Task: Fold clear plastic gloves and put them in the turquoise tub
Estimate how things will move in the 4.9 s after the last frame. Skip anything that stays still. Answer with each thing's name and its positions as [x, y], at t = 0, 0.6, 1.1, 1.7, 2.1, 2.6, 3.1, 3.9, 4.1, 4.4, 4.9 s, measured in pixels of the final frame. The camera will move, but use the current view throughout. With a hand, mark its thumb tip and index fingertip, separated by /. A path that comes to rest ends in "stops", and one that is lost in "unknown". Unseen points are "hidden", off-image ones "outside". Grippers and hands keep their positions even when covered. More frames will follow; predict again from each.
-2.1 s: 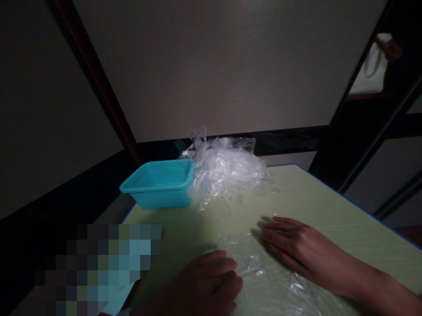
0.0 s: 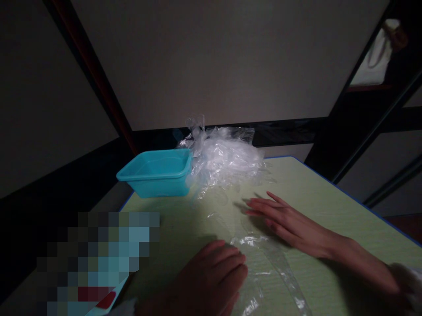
clear plastic glove: [252, 259] [256, 261] [255, 262] [249, 258] [246, 259] [249, 262] [249, 262] [251, 266] [250, 271] [255, 279] [256, 278]
left hand: [239, 285]/[249, 275] [245, 315]/[252, 284] [246, 312]/[254, 287] [216, 254]/[226, 233] [220, 261]/[223, 226] [234, 288]/[235, 233] [233, 297]/[239, 243] outside/[255, 267] outside/[253, 270] outside/[251, 273] [238, 286]/[246, 279]
right hand: [263, 223]/[244, 211] [292, 225]/[271, 222] [279, 232]/[255, 214] [266, 224]/[254, 205] [262, 235]/[247, 207] [267, 269]/[243, 217] [268, 263]/[247, 211] [276, 299]/[243, 227] outside/[245, 239] outside/[242, 261] [292, 308]/outside

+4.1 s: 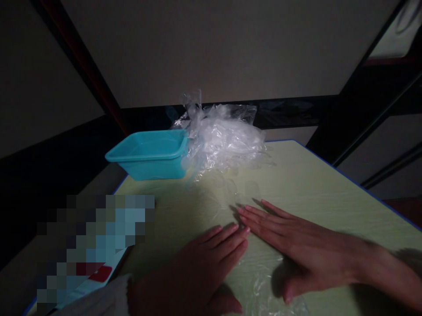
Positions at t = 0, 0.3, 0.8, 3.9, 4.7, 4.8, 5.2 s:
clear plastic glove: [245, 248] [250, 254] [251, 253] [251, 251] [246, 233] [246, 230] [245, 223]
left hand: outside/[248, 246] outside/[246, 249] [233, 261]/[241, 254] [229, 251]/[233, 265] [209, 234]/[226, 249] [207, 236]/[228, 249] [228, 256]/[229, 250]
right hand: [280, 299]/[242, 218] outside/[238, 239] [284, 280]/[285, 287] outside [285, 241]/[292, 245] [281, 229]/[289, 233] [270, 201]/[276, 205]

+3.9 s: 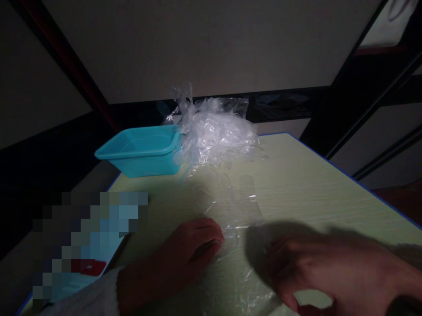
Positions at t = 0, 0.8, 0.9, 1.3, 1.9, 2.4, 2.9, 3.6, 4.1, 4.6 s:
clear plastic glove: [241, 241] [235, 224] [234, 221] [235, 215] [236, 208] stops
left hand: [220, 242]/[224, 255] [197, 226]/[218, 240] [195, 228]/[219, 240] [218, 247]/[221, 242] [219, 221]/[213, 228] [224, 225]/[214, 227] [223, 221]/[217, 219] [212, 235]/[210, 208] [221, 227]/[214, 211] [220, 226]/[212, 210]
right hand: [309, 312]/outside [271, 230]/[277, 233] [268, 218]/[275, 222] [258, 192]/[265, 197] [257, 214]/[251, 185] [254, 204]/[246, 190] [250, 202]/[243, 185] [249, 199]/[248, 180] stops

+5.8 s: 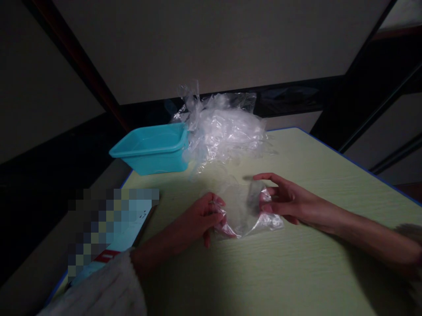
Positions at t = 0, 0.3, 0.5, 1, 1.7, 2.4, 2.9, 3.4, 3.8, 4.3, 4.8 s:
left hand: [228, 216]/[224, 209] [227, 216]/[224, 208] [228, 216]/[224, 208] [228, 216]/[224, 208] [219, 215]/[216, 199] [211, 213]/[213, 194] [237, 252]/[246, 218] [252, 279]/[255, 222] unknown
right hand: [258, 208]/[251, 181] [258, 206]/[249, 188] [259, 212]/[251, 196] [258, 213]/[254, 203] [258, 211]/[255, 196] [263, 197]/[257, 178] stops

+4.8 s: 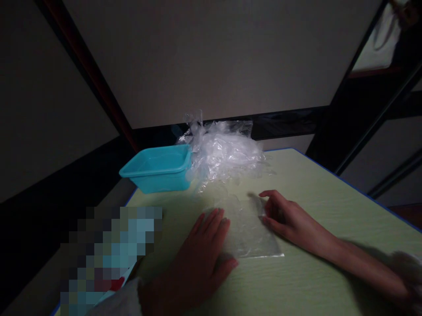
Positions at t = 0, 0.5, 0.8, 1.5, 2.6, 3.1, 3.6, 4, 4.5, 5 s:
clear plastic glove: [245, 228] [241, 227] [242, 226] [241, 222] [249, 246] [248, 235] [249, 232] [243, 238] [244, 229] [241, 224]
left hand: [233, 262]/[231, 225] [248, 304]/[246, 236] [233, 285]/[239, 234] [218, 250]/[240, 226] [222, 229]/[219, 241] [223, 229]/[227, 234] [227, 228]/[230, 233] [219, 222]/[232, 239] [219, 224]/[208, 214] [218, 218]/[205, 204]
right hand: [263, 216]/[258, 201] [261, 272]/[238, 233] [274, 248]/[263, 251] [267, 230]/[264, 238] [259, 224]/[267, 226] [259, 222]/[259, 201] [260, 212]/[266, 223] [261, 237]/[249, 224] [262, 224]/[254, 209] [261, 227]/[249, 201]

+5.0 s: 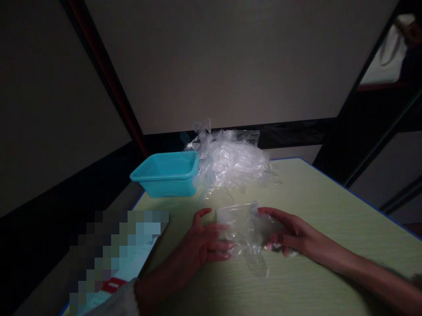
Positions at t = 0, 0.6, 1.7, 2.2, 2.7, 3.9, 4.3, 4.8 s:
clear plastic glove: [247, 233] [246, 233] [243, 234] [245, 239] [247, 240] [243, 253] stops
left hand: [225, 226]/[210, 210] [233, 254]/[226, 239] [233, 267]/[231, 248] [230, 258]/[228, 238] [236, 266]/[242, 262] [216, 235]/[223, 222] stops
right hand: [268, 238]/[255, 210] [263, 244]/[255, 212] [261, 246]/[252, 214] [269, 245]/[258, 221] [265, 230]/[254, 207] [272, 235]/[257, 232] [271, 234]/[252, 225] [273, 236]/[253, 228]

